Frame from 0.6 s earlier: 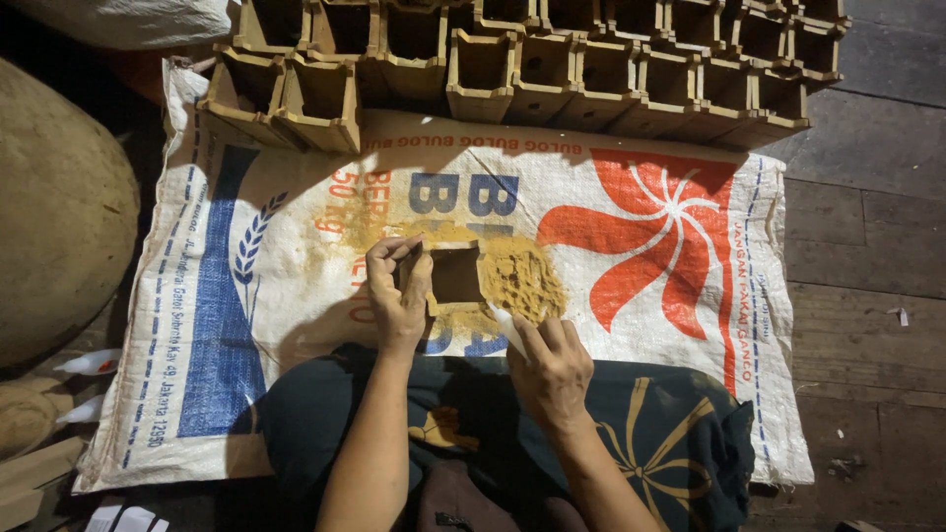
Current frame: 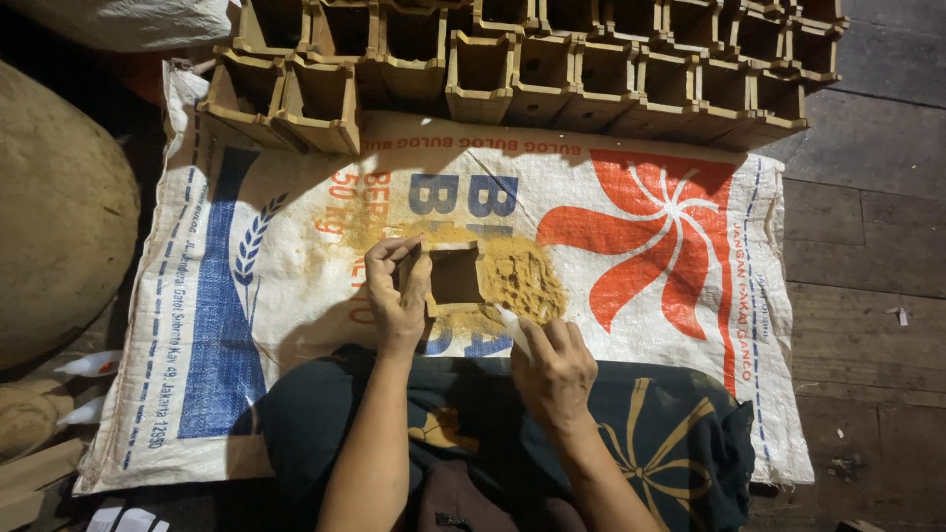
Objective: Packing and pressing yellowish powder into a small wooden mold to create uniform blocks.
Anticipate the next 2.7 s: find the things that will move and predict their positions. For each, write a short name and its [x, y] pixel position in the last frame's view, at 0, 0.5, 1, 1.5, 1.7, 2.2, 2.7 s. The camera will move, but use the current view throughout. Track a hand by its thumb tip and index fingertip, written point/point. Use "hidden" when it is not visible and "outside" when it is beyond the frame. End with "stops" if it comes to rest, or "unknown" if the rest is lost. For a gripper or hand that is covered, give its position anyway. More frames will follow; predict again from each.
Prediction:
small white glue bottle: [514, 328] [518, 291] [514, 288] [517, 288] [524, 289] [525, 291] [484, 284]
left hand: [427, 256]/[401, 242] [434, 265]/[408, 247] [436, 266]/[411, 248] [438, 266]/[411, 248] stops
right hand: [520, 335]/[521, 325] [521, 293]/[524, 282] [518, 291]/[520, 280] [520, 295]/[524, 283] [527, 291]/[528, 282] [527, 295]/[529, 284] [486, 289]/[490, 273]

